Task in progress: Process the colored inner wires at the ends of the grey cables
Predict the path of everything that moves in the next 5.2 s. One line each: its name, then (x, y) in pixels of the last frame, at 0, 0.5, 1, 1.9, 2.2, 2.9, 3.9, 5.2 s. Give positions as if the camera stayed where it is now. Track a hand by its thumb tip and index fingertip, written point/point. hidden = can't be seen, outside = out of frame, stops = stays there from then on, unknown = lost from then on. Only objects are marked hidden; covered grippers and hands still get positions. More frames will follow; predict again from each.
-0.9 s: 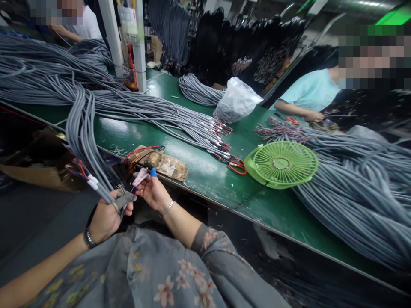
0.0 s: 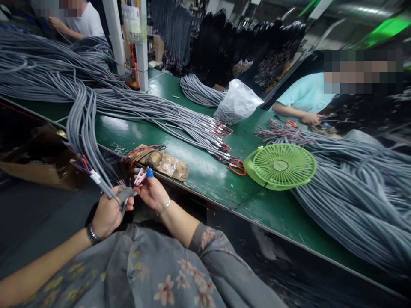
left hand: (137, 191)/(130, 194) (136, 200)/(128, 204) (138, 200)/(129, 206) (133, 197)/(125, 200) (132, 196)/(125, 197) (141, 194)/(133, 196) (142, 193)/(134, 195) (139, 191)/(131, 193)
right hand: (143, 161)/(136, 175) (125, 195)/(133, 196) (128, 195)/(133, 196) (123, 192)/(136, 196) (141, 174)/(142, 186) (140, 162)/(134, 174) (140, 162)/(135, 175) (144, 162)/(137, 176)

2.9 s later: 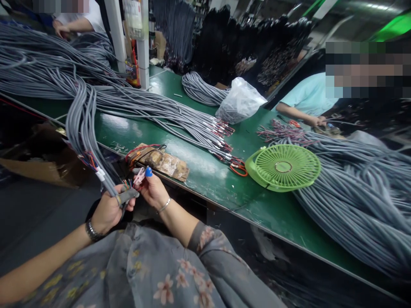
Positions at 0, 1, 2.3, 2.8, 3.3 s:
left hand: (140, 194)/(132, 195) (141, 193)/(133, 195) (139, 191)/(131, 192) (134, 196)/(128, 197) (133, 189)/(126, 197)
right hand: (140, 160)/(133, 173) (140, 161)/(134, 173) (144, 161)/(137, 175) (146, 158)/(136, 175) (141, 164)/(141, 178)

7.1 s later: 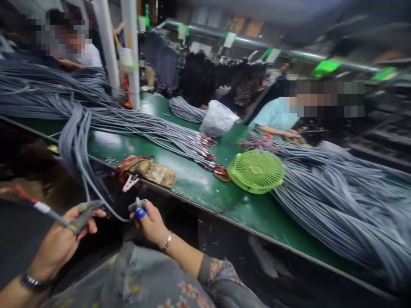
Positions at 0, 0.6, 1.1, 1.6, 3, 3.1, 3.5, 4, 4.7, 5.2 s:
left hand: (101, 208)/(97, 215) (119, 205)/(132, 210) (119, 209)/(122, 217) unknown
right hand: (132, 206)/(129, 213) (126, 217)/(122, 222) (118, 222)/(121, 226) (111, 217)/(124, 217) (111, 215)/(124, 214) (107, 216)/(123, 214) (115, 207)/(127, 212) (110, 211)/(122, 209) (120, 208)/(125, 208) (112, 213)/(128, 215)

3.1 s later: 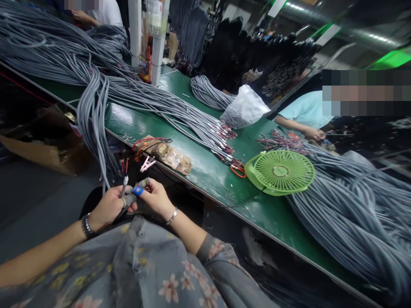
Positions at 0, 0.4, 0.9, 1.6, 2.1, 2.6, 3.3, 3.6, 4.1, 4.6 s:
left hand: (139, 199)/(133, 203) (142, 191)/(133, 199) (141, 195)/(132, 202) (140, 188)/(131, 195) (137, 188)/(130, 193) (139, 187)/(131, 194) (139, 188)/(132, 194) (140, 186)/(130, 194) (141, 178)/(135, 188) (142, 180)/(136, 187)
right hand: (125, 190)/(138, 190) (131, 182)/(140, 188) (127, 185)/(137, 185) (136, 185)/(140, 185) (129, 188)/(142, 191) (132, 181)/(142, 186) (133, 183)/(142, 188) (149, 173)/(154, 181) (148, 153)/(137, 167) (146, 148)/(138, 160)

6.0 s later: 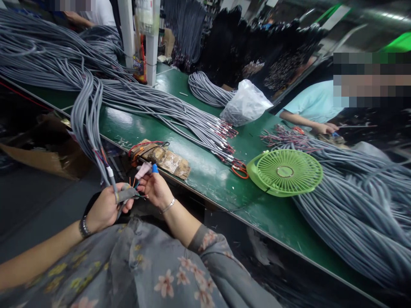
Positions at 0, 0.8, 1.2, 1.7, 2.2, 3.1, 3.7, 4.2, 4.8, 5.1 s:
right hand: (148, 157)/(139, 170) (144, 158)/(139, 168) (142, 160)/(139, 170) (144, 158)/(139, 168) (145, 159)/(139, 168) (145, 156)/(141, 167) (129, 180)/(134, 185) (137, 186)/(137, 189) (124, 195)/(138, 195) (138, 182)/(141, 192)

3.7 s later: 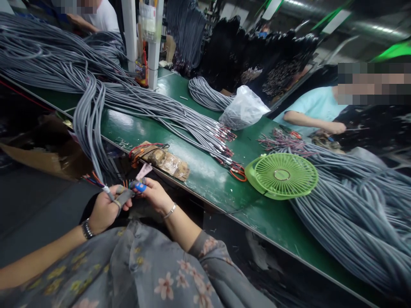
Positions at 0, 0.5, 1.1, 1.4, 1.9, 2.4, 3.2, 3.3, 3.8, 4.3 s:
right hand: (130, 181)/(134, 186) (137, 187)/(137, 190) (124, 196)/(138, 196) (138, 183)/(140, 193) (125, 190)/(138, 193) (129, 195)/(140, 199) (125, 190)/(137, 194) (128, 186)/(139, 192) (127, 188)/(133, 188) (126, 193)/(135, 184)

